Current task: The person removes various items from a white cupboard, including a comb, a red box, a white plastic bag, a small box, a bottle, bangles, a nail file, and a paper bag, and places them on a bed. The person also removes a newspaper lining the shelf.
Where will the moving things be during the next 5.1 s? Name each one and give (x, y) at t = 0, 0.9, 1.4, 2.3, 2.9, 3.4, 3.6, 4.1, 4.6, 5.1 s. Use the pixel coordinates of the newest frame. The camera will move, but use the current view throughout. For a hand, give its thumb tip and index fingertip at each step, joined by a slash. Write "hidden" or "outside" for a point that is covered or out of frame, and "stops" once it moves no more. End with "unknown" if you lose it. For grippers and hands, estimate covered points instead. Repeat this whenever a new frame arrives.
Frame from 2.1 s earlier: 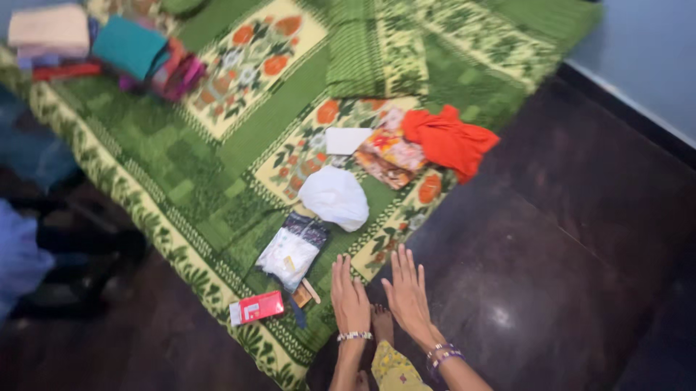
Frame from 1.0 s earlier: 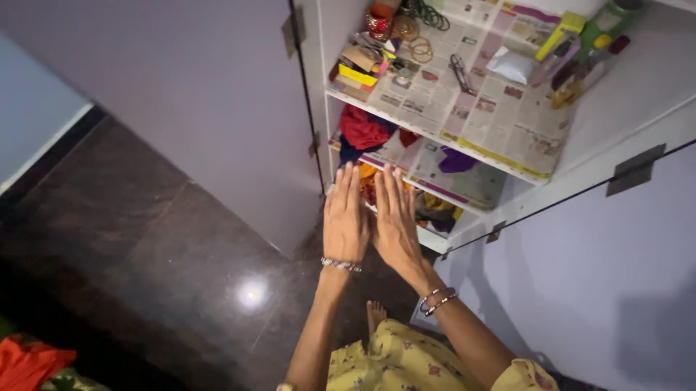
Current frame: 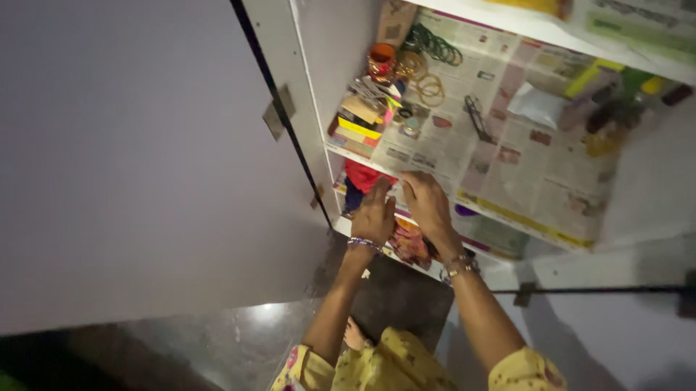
small open cardboard box of odds and ends: (367, 112) (349, 119) (351, 128) (338, 152) (291, 242) outside outside outside outside outside
left hand: (392, 198)/(385, 178) (343, 143)/(348, 144) (346, 152)/(343, 146) (327, 183)/(319, 169) (294, 268)/(282, 247) outside outside outside outside outside
right hand: (406, 184)/(402, 172) (363, 143)/(363, 138) (367, 141)/(371, 127) (352, 123)/(352, 118) (299, 238)/(277, 201) outside/(177, 374) outside outside outside outside

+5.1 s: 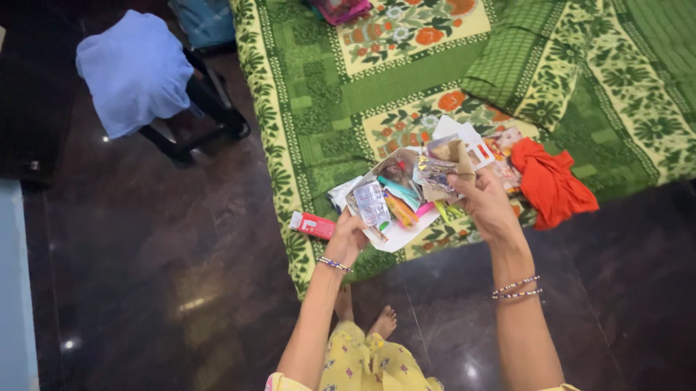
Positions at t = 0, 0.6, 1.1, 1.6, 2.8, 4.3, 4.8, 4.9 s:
small open cardboard box of odds and ends: (400, 198) (354, 166) (363, 197) (346, 155) (342, 172) stops
left hand: (364, 223)/(367, 195) (337, 188)/(340, 169) (347, 215)/(347, 198) (335, 171)/(335, 160) (348, 183)/(338, 148) outside outside outside
right hand: (451, 178)/(448, 161) (371, 167)/(363, 133) (344, 205)/(357, 173) (331, 173)/(343, 140) (371, 182)/(404, 161) outside outside outside

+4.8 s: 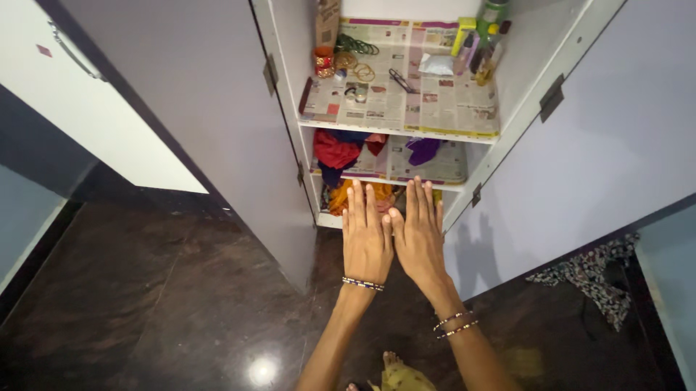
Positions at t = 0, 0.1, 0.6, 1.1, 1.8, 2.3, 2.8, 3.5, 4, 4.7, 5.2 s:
small clear round jars: (351, 96) (351, 96) (351, 96) (351, 96) (345, 85) (340, 76) (348, 86) (306, 235) outside outside outside
small round tin with black hair tie: (360, 93) (360, 93) (360, 93) (360, 93) (350, 84) (353, 86) (358, 94) (320, 234) outside outside outside
left hand: (388, 216)/(365, 186) (386, 210)/(364, 182) (392, 151)/(374, 125) (362, 108)/(347, 98) (344, 90)/(336, 81) (348, 85)/(341, 75) (351, 93)/(344, 81) (317, 236)/(298, 233) outside outside outside
right hand: (393, 212)/(414, 183) (392, 208)/(411, 179) (397, 150)/(407, 127) (373, 87)/(367, 72) (353, 80)/(350, 69) (353, 81)/(354, 73) (355, 91)/(357, 84) (320, 236)/(312, 229) outside outside outside

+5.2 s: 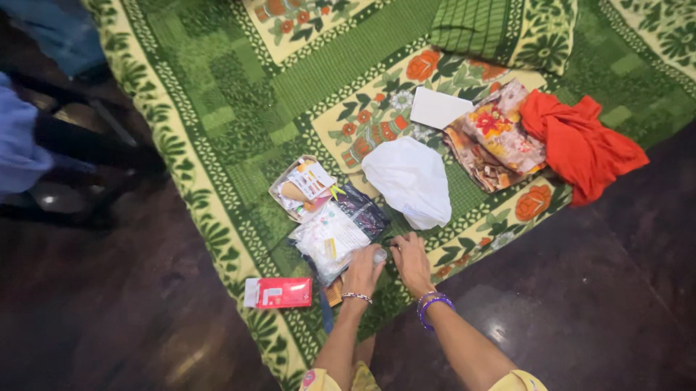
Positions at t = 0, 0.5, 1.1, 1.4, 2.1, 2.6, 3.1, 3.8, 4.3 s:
small clear round jars: (378, 256) (380, 237) (395, 242) (395, 242) hidden hidden hidden hidden hidden
small round tin with black hair tie: (394, 243) (389, 228) (408, 229) (408, 229) hidden hidden hidden hidden hidden
left hand: (382, 264)/(377, 247) (382, 241)/(378, 229) (384, 268)/(384, 248) (425, 320)/(432, 302) outside unknown
right hand: (393, 250)/(394, 244) (387, 242)/(396, 215) (401, 277)/(422, 249) (447, 326)/(475, 304) outside outside outside outside outside

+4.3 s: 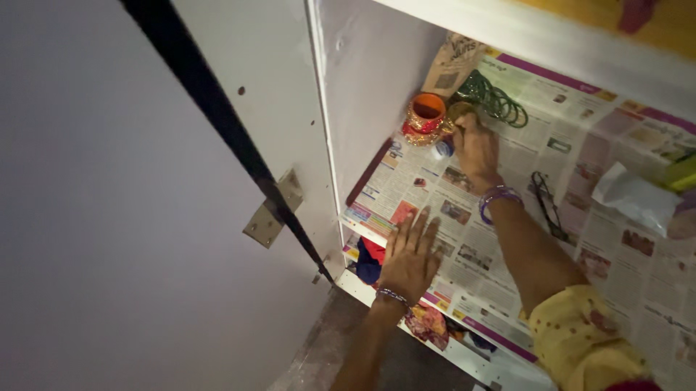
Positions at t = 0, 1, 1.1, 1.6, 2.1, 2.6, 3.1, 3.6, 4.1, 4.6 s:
gold bangles: (461, 115) (465, 213) (461, 221) (413, 223) (383, 220) (367, 217) (350, 287) outside outside outside
red and gold bangle stack: (425, 118) (425, 118) (425, 118) (425, 118) (417, 112) (421, 107) (398, 223) outside outside hidden
left hand: (439, 254)/(434, 218) (432, 249)/(424, 214) (436, 239)/(423, 211) (409, 221)/(396, 203) (376, 202)/(381, 186) (359, 200)/(370, 191) (344, 297)/(346, 268) outside unknown
right hand: (454, 128)/(462, 120) (456, 222)/(472, 210) (446, 229)/(468, 220) (407, 243)/(416, 217) (409, 139)/(417, 111) (417, 129)/(417, 127) (383, 256)/(391, 248) outside unknown

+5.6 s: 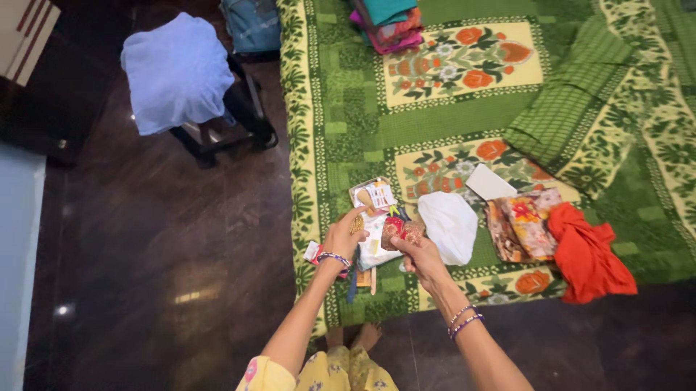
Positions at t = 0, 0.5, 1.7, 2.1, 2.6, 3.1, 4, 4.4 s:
gold bangles: (357, 225) (342, 237) (333, 230) (333, 230) hidden hidden hidden hidden
red and gold bangle stack: (401, 232) (356, 202) (341, 207) (341, 207) hidden hidden hidden hidden
left hand: (366, 234)/(365, 206) (350, 244)/(352, 242) (349, 251)/(346, 235) (462, 338)/(476, 312) outside outside outside outside
right hand: (395, 240)/(396, 243) (349, 217)/(355, 221) (388, 265)/(394, 251) (491, 388)/(513, 381) outside outside outside outside

